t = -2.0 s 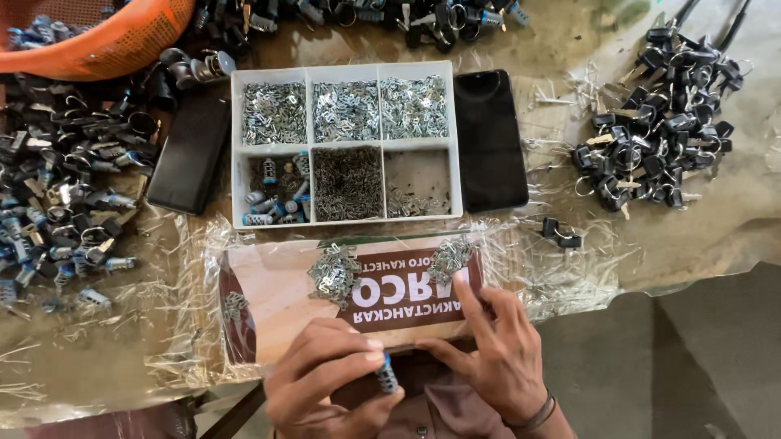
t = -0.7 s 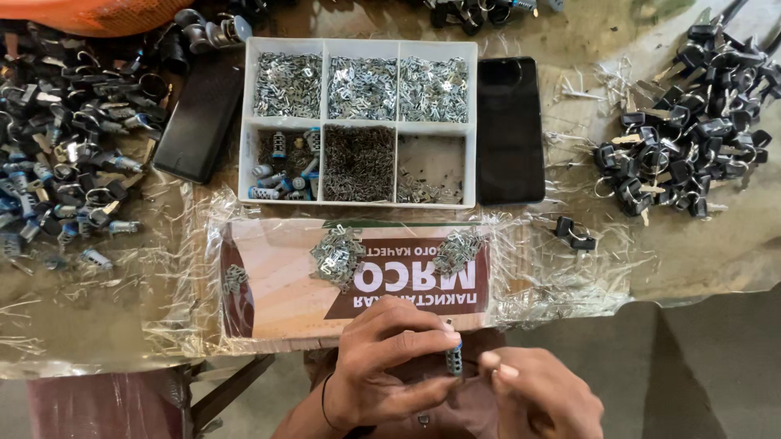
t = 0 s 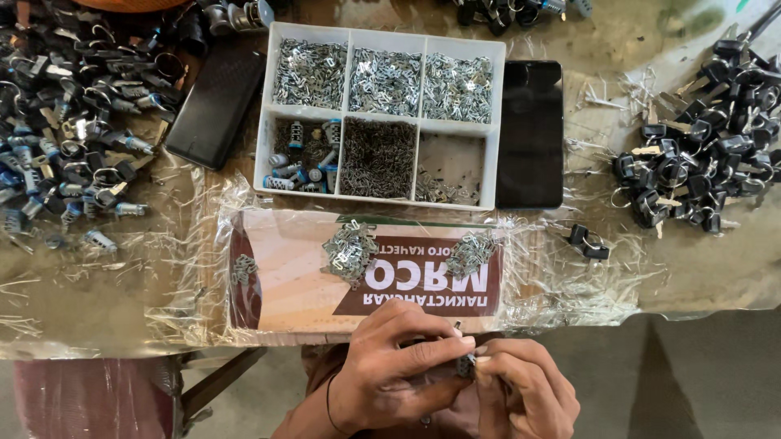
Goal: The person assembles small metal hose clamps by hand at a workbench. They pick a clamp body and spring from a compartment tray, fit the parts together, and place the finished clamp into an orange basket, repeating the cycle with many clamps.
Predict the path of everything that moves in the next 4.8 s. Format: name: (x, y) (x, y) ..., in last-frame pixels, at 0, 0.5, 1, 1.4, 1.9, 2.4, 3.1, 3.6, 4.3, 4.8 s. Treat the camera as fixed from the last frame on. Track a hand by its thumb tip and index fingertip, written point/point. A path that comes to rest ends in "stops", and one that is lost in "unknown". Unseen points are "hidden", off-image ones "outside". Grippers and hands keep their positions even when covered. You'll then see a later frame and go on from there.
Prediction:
grey lock cylinder with blue ring: (465, 363) (460, 363) (436, 284) (472, 248) (474, 238) (469, 227) (222, 227) (297, 221) (352, 222) (358, 229)
left hand: (455, 375)/(467, 342) (452, 382)/(458, 341) (438, 304)/(434, 262) (467, 265)/(472, 232) (469, 255)/(475, 222) (467, 240)/(473, 210) (242, 245)/(199, 212) (308, 241)/(281, 194) (354, 248)/(343, 189) (362, 248)/(353, 197)
right hand: (477, 355)/(489, 355) (478, 359)/(486, 334) (479, 308)/(474, 290) (490, 272)/(498, 264) (479, 257)/(486, 246) (477, 257)/(480, 240) (278, 223)/(279, 168) (351, 236)/(350, 219) (396, 244)/(407, 232) (381, 243)/(393, 237)

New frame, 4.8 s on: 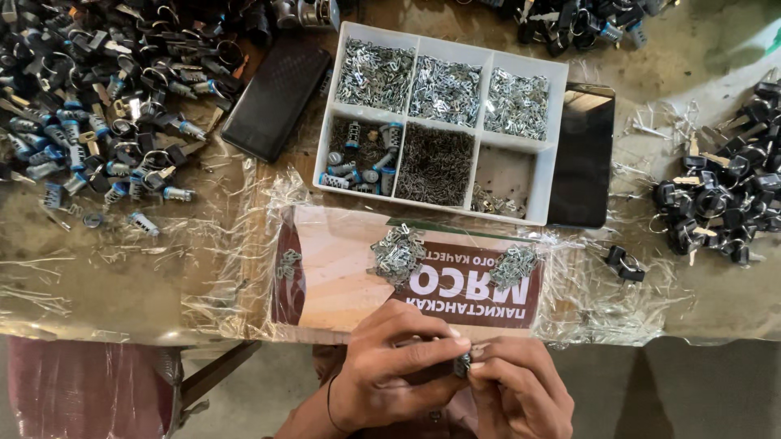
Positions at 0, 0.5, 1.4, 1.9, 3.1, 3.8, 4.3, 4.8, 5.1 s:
grey lock cylinder with blue ring: (461, 363) (406, 358) (434, 383) (437, 385) (427, 381) (431, 374) (413, 389) (245, 369) (318, 322)
left hand: (457, 374)/(463, 341) (411, 377)/(401, 338) (430, 406)/(429, 359) (433, 404)/(437, 366) (426, 395)/(423, 358) (427, 388)/(430, 352) (414, 411)/(406, 369) (266, 386)/(217, 354) (333, 334)/(303, 306)
right hand: (466, 361)/(481, 360) (425, 326)/(440, 299) (454, 397)/(463, 384) (452, 389)/(453, 374) (457, 381)/(466, 375) (442, 387)/(442, 375) (422, 385)/(424, 362) (301, 343)/(303, 285) (356, 319)/(354, 279)

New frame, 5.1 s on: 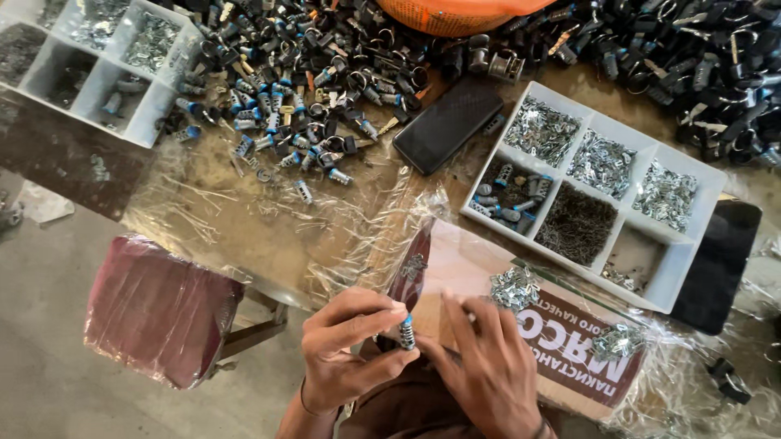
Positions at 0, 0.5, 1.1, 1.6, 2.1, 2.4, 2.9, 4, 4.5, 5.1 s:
grey lock cylinder with blue ring: (405, 332) (470, 369) (486, 411) outside (537, 412) outside outside hidden hidden hidden
black-headed keys on a ring: (729, 380) (729, 380) (729, 380) (729, 380) (754, 410) outside outside hidden hidden hidden
left hand: (412, 350)/(399, 311) (467, 391)/(468, 346) (479, 432)/(490, 389) outside/(559, 436) (515, 413)/(537, 399) outside/(567, 424) outside (400, 351)/(393, 301) (451, 418)/(452, 357) outside
right hand: (427, 343)/(441, 302) (502, 375)/(516, 379) (499, 426)/(511, 417) outside/(539, 427) (733, 405)/(772, 393) outside outside/(545, 437) outside outside unknown

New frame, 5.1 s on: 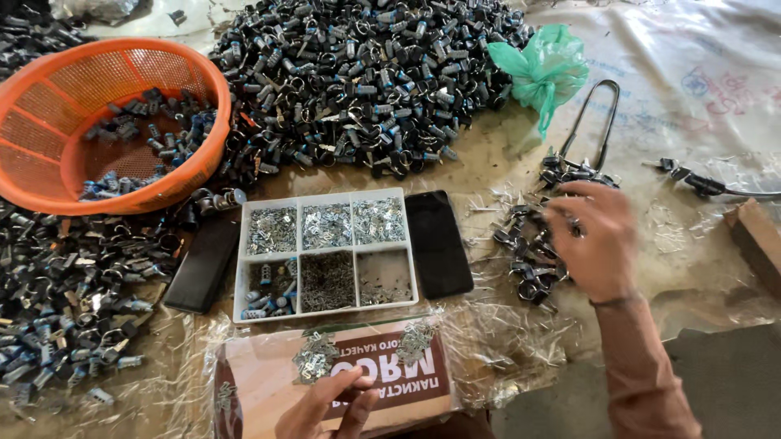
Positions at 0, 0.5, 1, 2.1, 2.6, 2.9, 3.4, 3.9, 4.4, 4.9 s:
black-headed keys on a ring: (572, 224) (517, 345) (481, 323) (430, 323) stops
grey lock cylinder with blue ring: hidden hidden hidden (343, 337) (326, 290) (326, 301) (323, 307) (329, 309) (329, 316) (315, 303)
bunch of black keys on a wire loop: (552, 222) (536, 215) stops
left hand: (369, 393)/(355, 370) (345, 370)/(339, 354) (256, 289)/(254, 268) (344, 351)/(333, 310) (336, 304)/(317, 269) (337, 309)/(321, 276) (338, 317)/(319, 282) (343, 322)/(322, 285) (346, 326)/(328, 288) (329, 317)/(307, 277)
right hand: (551, 209)/(554, 206) (522, 327)/(522, 314) (473, 311)/(475, 298) (370, 349)/(374, 337) (345, 280)/(341, 269) (358, 287)/(360, 278) (360, 299)/(359, 300) (373, 292)/(370, 301) (361, 305)/(363, 302) (345, 284)/(347, 271)

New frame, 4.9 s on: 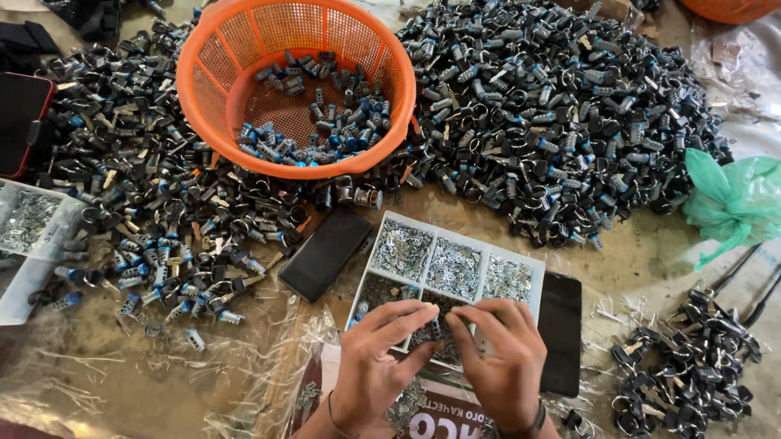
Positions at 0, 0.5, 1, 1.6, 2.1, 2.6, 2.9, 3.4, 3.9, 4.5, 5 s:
grey lock cylinder with blue ring: (428, 330) (429, 335) (436, 341) (438, 349) (430, 336) (430, 337) (428, 338) (430, 343) (429, 347) (436, 346) (431, 354)
left hand: (433, 346)/(432, 307) (433, 349)/(436, 312) (439, 357)/(443, 320) (449, 362)/(445, 323) (440, 345)/(439, 305) (440, 348)/(434, 311) (442, 348)/(434, 311) (441, 353)/(437, 315) (438, 358)/(438, 318) (442, 363)/(440, 319) (440, 364)/(440, 323)
right hand: (453, 321)/(459, 312) (452, 335)/(450, 336) (462, 335)/(461, 335) (456, 350)/(457, 346) (447, 324)/(450, 309) (448, 320)/(452, 310) (457, 317)/(462, 306) (455, 332)/(456, 329) (449, 339)/(453, 330) (460, 332)/(460, 337) (453, 338)/(457, 333)

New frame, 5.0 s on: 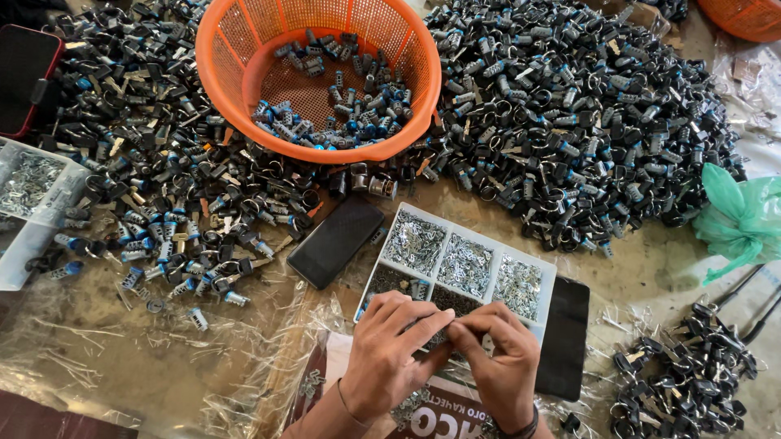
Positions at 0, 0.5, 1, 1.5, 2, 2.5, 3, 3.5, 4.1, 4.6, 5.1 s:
grey lock cylinder with blue ring: (438, 338) (441, 335) (445, 341) outside (338, 422) outside outside outside outside outside outside
left hand: (444, 348)/(448, 312) (447, 350)/(449, 311) (450, 352)/(448, 318) outside/(466, 421) outside/(335, 402) outside/(373, 436) outside outside outside outside outside
right hand: (455, 327)/(458, 323) (461, 329)/(458, 331) (467, 338)/(473, 324) outside outside outside outside outside outside/(412, 435) outside outside

